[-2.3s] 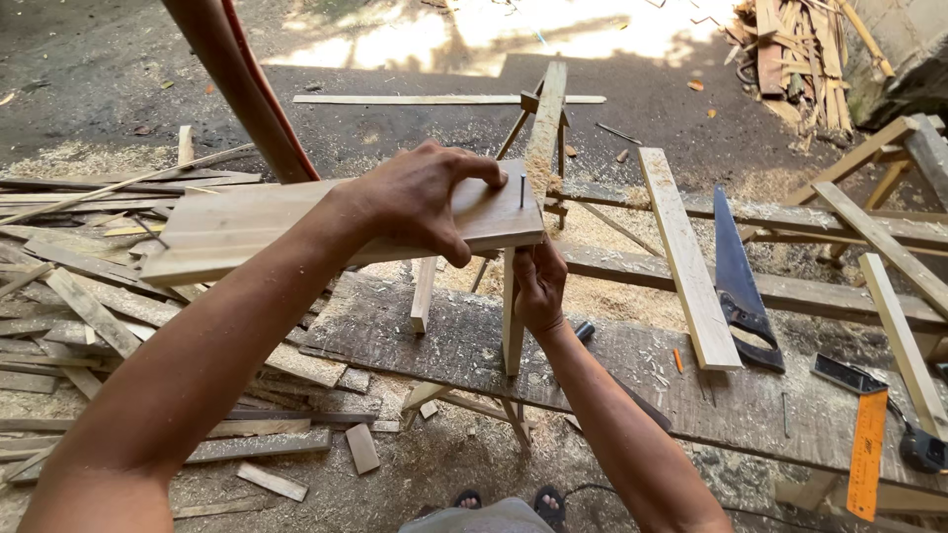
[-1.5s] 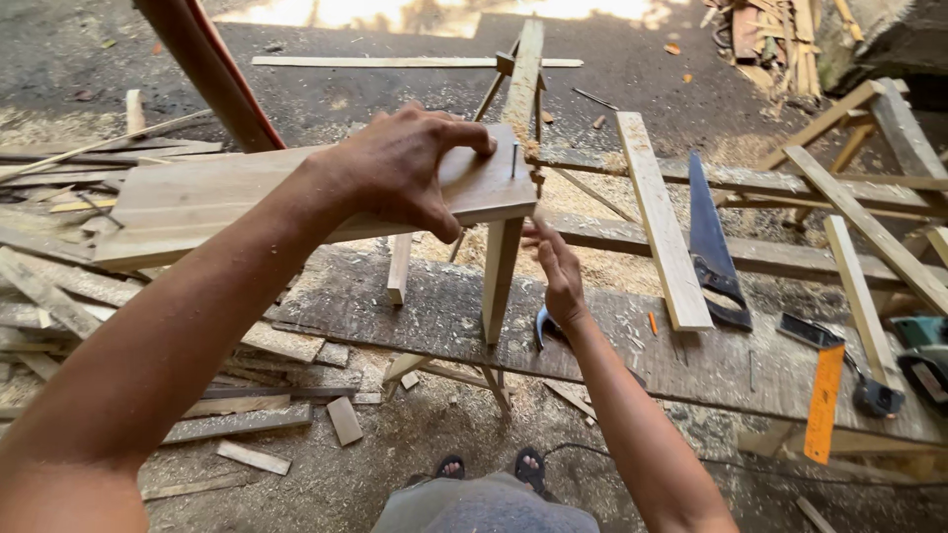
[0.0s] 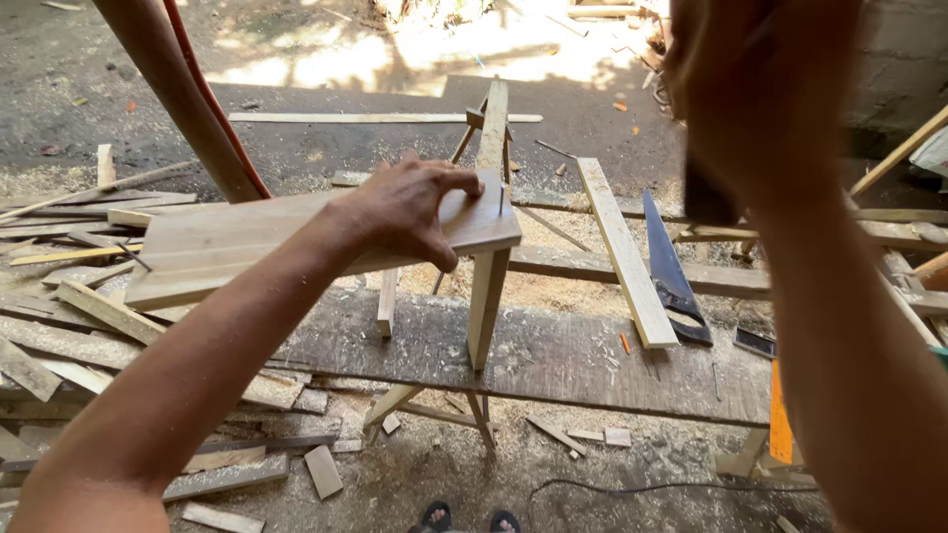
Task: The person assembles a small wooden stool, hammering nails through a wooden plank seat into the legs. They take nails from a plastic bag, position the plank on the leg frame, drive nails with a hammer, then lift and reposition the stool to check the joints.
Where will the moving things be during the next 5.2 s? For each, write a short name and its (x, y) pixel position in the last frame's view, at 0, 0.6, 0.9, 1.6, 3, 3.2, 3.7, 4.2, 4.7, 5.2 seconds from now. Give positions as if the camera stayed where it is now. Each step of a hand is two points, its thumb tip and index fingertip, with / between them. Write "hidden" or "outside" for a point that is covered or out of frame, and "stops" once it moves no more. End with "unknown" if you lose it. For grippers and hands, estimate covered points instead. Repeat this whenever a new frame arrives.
wide wooden seat plank: (323, 237) (323, 241) (324, 243) (320, 245) (334, 238) (338, 237) (343, 229) (343, 229) (349, 204) (349, 202)
claw hammer: (708, 133) (555, 169) (707, 119) (617, 129) (737, 132) (579, 192) (583, 170) (632, 113) (581, 263) (541, 372)
left hand: (448, 267)/(474, 205) (450, 282)/(478, 212) (451, 281)/(477, 211) (446, 284)/(474, 206) (468, 283)/(491, 204) (468, 285)/(492, 203) (466, 274)/(493, 200) (472, 275)/(496, 200) (468, 241)/(496, 181) (470, 243)/(486, 177)
right hand: (626, 89)/(615, 72) (575, 184)/(560, 182) (687, 53)/(670, 67) (632, 151)/(629, 164) (646, 139)/(639, 131) (584, 212)/(584, 219) (591, 175)/(561, 170) (636, 117)/(636, 83) (579, 253)/(579, 253) (522, 362)/(533, 346)

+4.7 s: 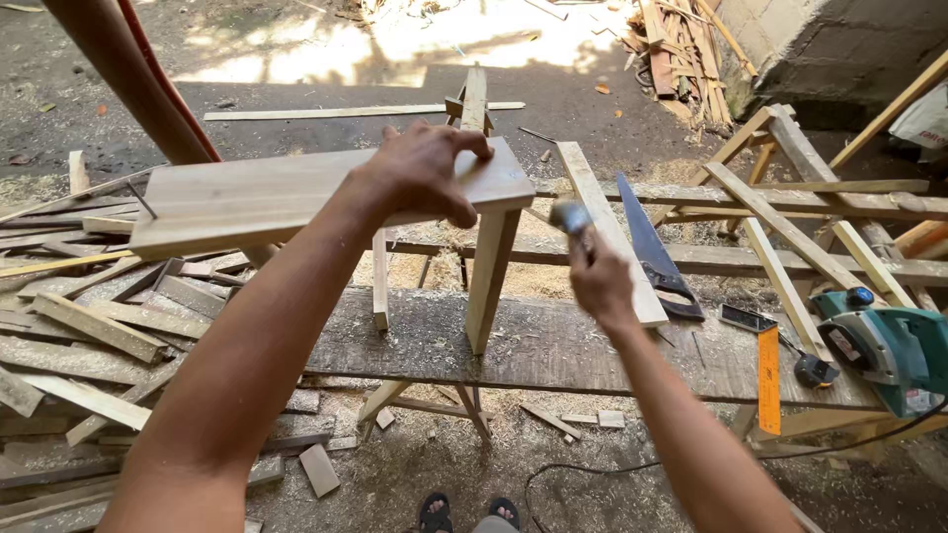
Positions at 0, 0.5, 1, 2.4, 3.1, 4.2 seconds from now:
wide wooden seat plank: (329, 192) (329, 191) (300, 226) (389, 306) (399, 288) (434, 298)
wooden leg board: (489, 278) (489, 278) (485, 269) (549, 283) (568, 271) (614, 291)
claw hammer: (581, 244) (540, 362) (557, 363) stops
left hand: (460, 227)/(486, 162) (462, 229)/(475, 159) (429, 243)/(451, 156) (400, 294)/(369, 198) (407, 216)/(399, 201) (461, 335)/(446, 254)
right hand: (575, 235)/(575, 236) (520, 352)/(531, 335) (449, 246)/(464, 205) (508, 278)/(464, 236) (482, 249)/(463, 202) (569, 283)/(535, 235)

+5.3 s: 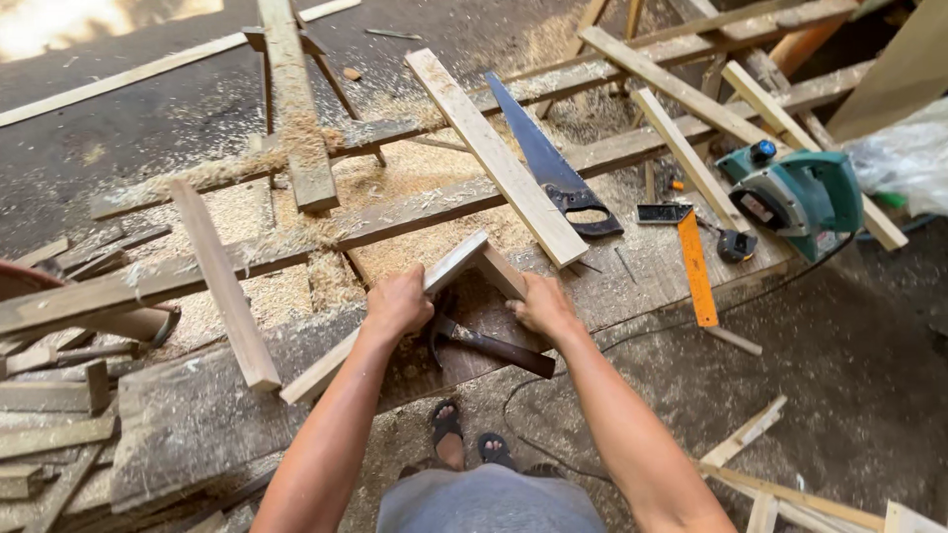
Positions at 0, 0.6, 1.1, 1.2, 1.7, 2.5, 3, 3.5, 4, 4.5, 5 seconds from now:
wide wooden seat plank: (382, 320) (383, 317) (383, 317) (383, 317) (383, 317) (383, 317) (383, 317) (397, 306) (390, 300) (217, 247) (63, 292)
wooden leg board: (521, 292) (563, 333) (563, 333) (563, 333) (563, 333) (563, 333) (563, 333) (565, 335) (543, 316) (496, 305) (385, 329)
claw hammer: (481, 343) (481, 343) (481, 343) (481, 343) (481, 343) (481, 343) (481, 343) (480, 335) (544, 294) (551, 251) (435, 282)
steel nail: (590, 266) (590, 266) (598, 271) (584, 265) (524, 239) (518, 263) (424, 255) (392, 245) (343, 229) (259, 202) (253, 164)
left hand: (423, 299)/(416, 280) (562, 291)/(565, 277) (558, 277)/(557, 266) (565, 269)/(561, 258) (514, 239)/(520, 238) (513, 262)/(506, 252) (423, 262)/(423, 239) (418, 312)/(411, 294) (399, 293)/(405, 293) (262, 239)/(280, 203) (145, 276)/(174, 248)
right hand: (508, 305)/(514, 284) (600, 289)/(601, 287) (592, 273)/(591, 273) (579, 274)/(573, 272) (524, 267)/(533, 250) (590, 273)/(595, 264) (511, 296)/(512, 287) (481, 344)/(486, 327) (527, 287)/(547, 276) (557, 141)/(493, 179) (373, 234)/(386, 226)

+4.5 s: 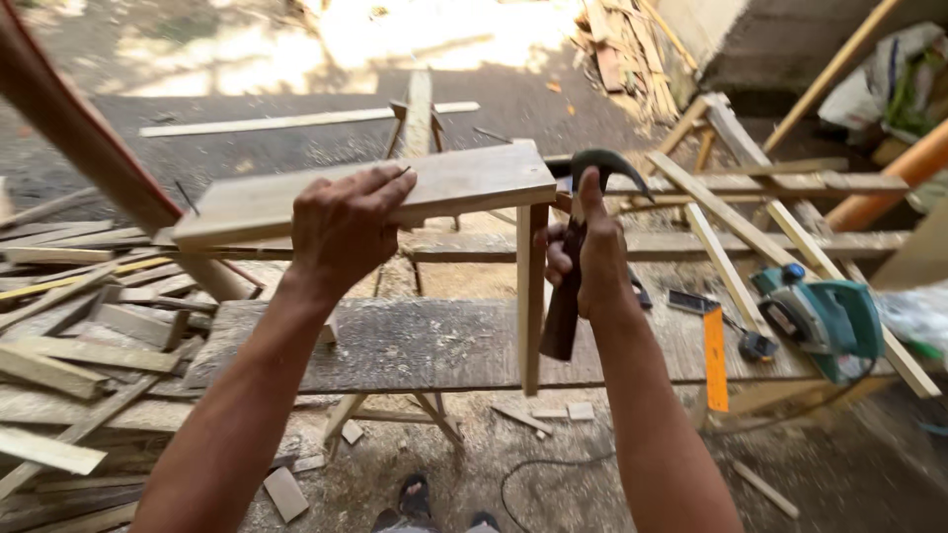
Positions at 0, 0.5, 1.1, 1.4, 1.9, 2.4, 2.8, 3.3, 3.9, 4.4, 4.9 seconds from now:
wide wooden seat plank: (367, 192) (276, 192) (263, 195) (272, 186) (281, 189) (275, 189) (277, 189) (275, 193) (276, 193) (270, 195) (272, 184)
wooden leg board: (530, 296) (444, 295) stops
claw hammer: (578, 237) (499, 239) (484, 244) (497, 238) (530, 224) (533, 192) (546, 117) (567, 46) (518, 115) (496, 195) (513, 203)
steel nail: (404, 170) (407, 148) (410, 120) (439, 128) (454, 159) (449, 163) (455, 165) (449, 156) (449, 154) (444, 163) (437, 158)
left hand: (393, 198)/(413, 179) (320, 199)/(341, 189) (405, 133)/(418, 116) (443, 146)/(444, 145) (460, 160)/(470, 162) (450, 164)/(459, 163) (458, 165)/(465, 167) (450, 170)/(463, 167) (450, 166)/(463, 162) (455, 170)/(460, 163) (359, 233)/(409, 151)
right hand: (597, 173)/(551, 201) (463, 210)/(471, 211) (449, 212)/(453, 206) (459, 212)/(466, 223) (508, 205)/(513, 201) (506, 173)/(511, 171) (516, 110)/(526, 28) (518, 21)/outside (492, 117)/(483, 56) (454, 199)/(484, 146) (481, 181)/(512, 144)

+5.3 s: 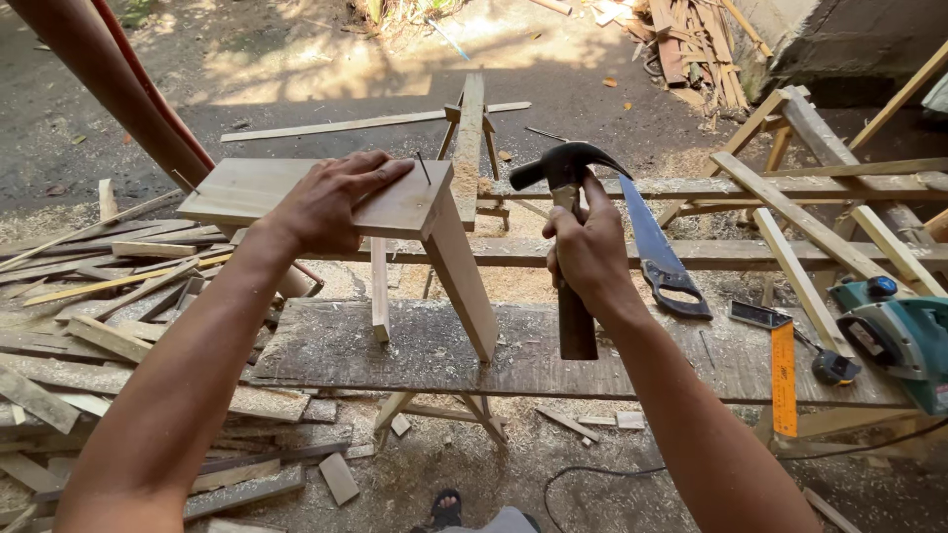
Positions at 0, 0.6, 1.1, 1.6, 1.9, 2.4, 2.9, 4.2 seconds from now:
wide wooden seat plank: (315, 195) (341, 192) (342, 188) (346, 185) (351, 185) (370, 177) (370, 178) (373, 190)
wooden leg board: (462, 281) (476, 299) stops
claw hammer: (570, 234) (565, 108) (590, 77) (686, 37) (598, 150) (631, 155) (658, 140) (610, 191)
steel nail: (424, 169) (483, 171) (483, 171) (483, 171) (483, 171) (483, 171) (483, 171) hidden
left hand: (375, 232)/(412, 161) (411, 231)/(460, 156) (414, 229)/(469, 160) (431, 239)/(478, 155) (436, 250)/(487, 162) (461, 246)/(511, 161) (449, 242)/(506, 161) (450, 247)/(505, 172)
right hand: (558, 214)/(572, 166) (549, 115)/(543, 33) (571, 88)/(594, 127) (658, 19)/(674, 31) (590, 143)/(605, 142) (633, 145)/(649, 131) (649, 134)/(661, 102) (599, 195)/(600, 164)

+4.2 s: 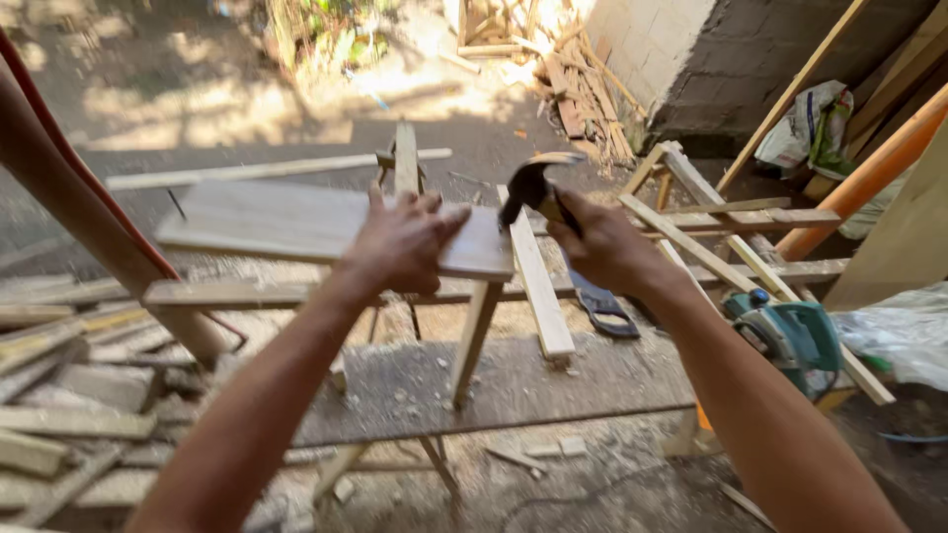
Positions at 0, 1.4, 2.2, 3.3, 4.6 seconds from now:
wide wooden seat plank: (338, 228) (344, 229) (309, 240) (273, 310) (369, 368)
wooden leg board: (474, 341) (474, 341) (469, 338) (354, 304) (504, 442)
claw hammer: (566, 222) (588, 207) (589, 314) (463, 380) (463, 380)
left hand: (419, 281)/(467, 208) (434, 285)/(475, 212) (378, 283)/(434, 208) (277, 360)/(276, 291) (425, 376)/(462, 324)
right hand: (556, 226)/(552, 200) (574, 207)/(567, 164) (583, 302)/(574, 317) (400, 340)/(393, 313) (476, 377)/(486, 367)

